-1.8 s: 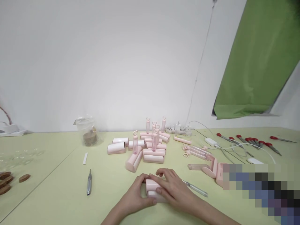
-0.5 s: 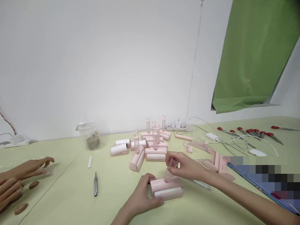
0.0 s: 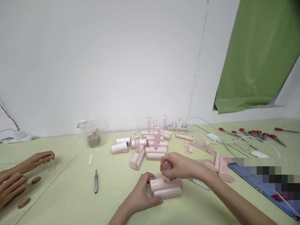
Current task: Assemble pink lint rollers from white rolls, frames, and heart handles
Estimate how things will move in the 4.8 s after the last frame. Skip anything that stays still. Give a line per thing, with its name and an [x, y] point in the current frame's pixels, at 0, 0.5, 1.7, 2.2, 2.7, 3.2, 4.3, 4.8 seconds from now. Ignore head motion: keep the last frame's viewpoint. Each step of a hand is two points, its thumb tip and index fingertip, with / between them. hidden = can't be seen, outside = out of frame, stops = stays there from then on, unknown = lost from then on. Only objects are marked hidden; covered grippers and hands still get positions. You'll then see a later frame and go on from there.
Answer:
pink lint roller head: [166, 188] [173, 188] [176, 184] [176, 183] [180, 187] [180, 175] [159, 163] [167, 159]
translucent pink handle tube: [167, 173] [163, 172] [166, 166] [167, 166] [168, 171] [168, 169] [156, 148] [158, 150]
pink heart cap: hidden [190, 148] [169, 154] [168, 154] [168, 154] [168, 155] [155, 134] [158, 138]
left hand: [160, 202]/[155, 181] [156, 203]/[149, 171] [183, 172]/[173, 174] [182, 171]/[172, 170] [163, 158]/[173, 165] [166, 154]/[166, 164] unknown
right hand: [168, 174]/[163, 173] [193, 152]/[187, 153] [171, 151]/[168, 153] [166, 159]/[169, 163] [158, 157]/[160, 160] [161, 161]/[152, 161] [161, 164]/[160, 153] unknown

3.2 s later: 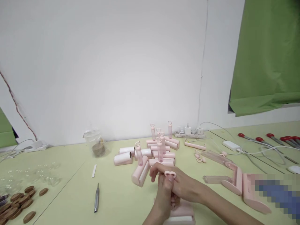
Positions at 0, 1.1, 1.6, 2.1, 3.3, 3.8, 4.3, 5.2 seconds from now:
pink lint roller head: [180, 214] [161, 183] [165, 182] stops
translucent pink handle tube: [172, 191] [160, 161] [162, 164] stops
pink heart cap: [170, 175] [159, 145] [161, 150] stops
white lint roll: [123, 158] [123, 158] [124, 158] [119, 162] [181, 195] [186, 188] [180, 208] [169, 188]
clear roller cover: [124, 162] [124, 162] [127, 162] [122, 166] [142, 194] [162, 222] stops
pink round end cap: hidden hidden hidden hidden [172, 203] [176, 191] [168, 185] [156, 180]
pink round end cap: hidden hidden hidden hidden [175, 204] [178, 196] outside [175, 212]
right hand: [163, 180]/[153, 180] [166, 180]/[166, 166] unknown

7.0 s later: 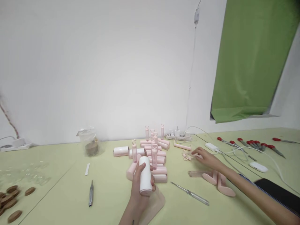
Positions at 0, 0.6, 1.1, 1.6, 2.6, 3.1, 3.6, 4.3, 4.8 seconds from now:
white lint roll: [145, 175] [144, 176] [148, 177] [149, 177] outside [162, 214] [151, 203] [161, 219] [160, 222]
clear roller cover: [154, 205] [154, 205] [154, 205] [154, 205] [154, 205] [154, 205] [150, 214] outside outside
pink round end cap: [146, 193] [145, 190] [150, 194] [153, 193] hidden hidden hidden hidden hidden
pink roller frame: [211, 178] [207, 157] [157, 175] [156, 173] [160, 185] [164, 193] [150, 190] [159, 209] [161, 210]
left hand: [147, 164]/[147, 165] [144, 163]/[145, 164] [149, 165]/[143, 160] [150, 164]/[144, 159] unknown
right hand: [197, 158]/[193, 157] [211, 150]/[205, 155] [158, 198]/[152, 201] [162, 193]/[156, 193] outside [173, 211]/[161, 193] [154, 197]/[149, 186] [161, 215]/[156, 206] [160, 221]/[156, 211]

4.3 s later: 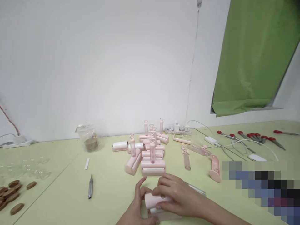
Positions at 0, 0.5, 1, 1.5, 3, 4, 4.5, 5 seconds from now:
white lint roll: [158, 208] [157, 211] [164, 209] [163, 208] [168, 216] hidden hidden hidden
clear roller cover: [164, 214] [160, 214] [162, 214] [161, 215] outside hidden hidden hidden
pink roller frame: [157, 199] [158, 200] [163, 198] [162, 198] [170, 203] hidden hidden hidden
translucent pink handle tube: [187, 161] [187, 161] [188, 164] [167, 188] [163, 186] hidden hidden [160, 182]
pink heart cap: hidden hidden hidden hidden [186, 148] [161, 169] [160, 172] [158, 171]
left hand: [156, 222]/[146, 178] [155, 223]/[148, 181] [153, 216]/[150, 183] [154, 217]/[153, 189] [176, 200]/[160, 169] unknown
right hand: [159, 205]/[154, 197] [158, 211]/[154, 201] [184, 157]/[191, 164] [172, 188]/[167, 186] [183, 152]/[184, 151] [159, 174]/[157, 176] [158, 177]/[155, 176] [156, 174]/[154, 177]

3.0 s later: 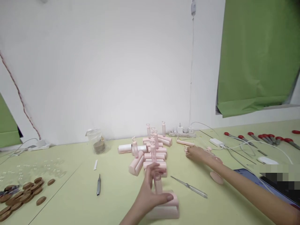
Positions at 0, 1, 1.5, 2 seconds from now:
pink heart cap: [187, 150] [157, 169] [156, 171] [155, 171]
right hand: [184, 154]/[185, 154] [155, 173]/[153, 175] [154, 175]/[152, 175] [152, 173]/[150, 176]

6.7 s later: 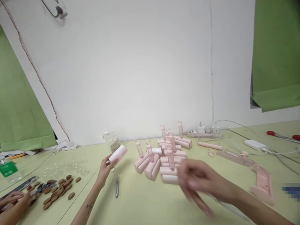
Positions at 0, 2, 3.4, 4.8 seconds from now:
white lint roll: [117, 154] [186, 207] [191, 188] [176, 182]
clear roller cover: [120, 159] [173, 202] hidden [186, 208]
left hand: [116, 158]/[115, 155] [172, 170]/[163, 179] [171, 197]/[166, 172] [170, 191]/[167, 174]
right hand: [186, 186]/[179, 181] [180, 184]/[173, 202] [183, 172]/[179, 181] [192, 169]/[178, 169]

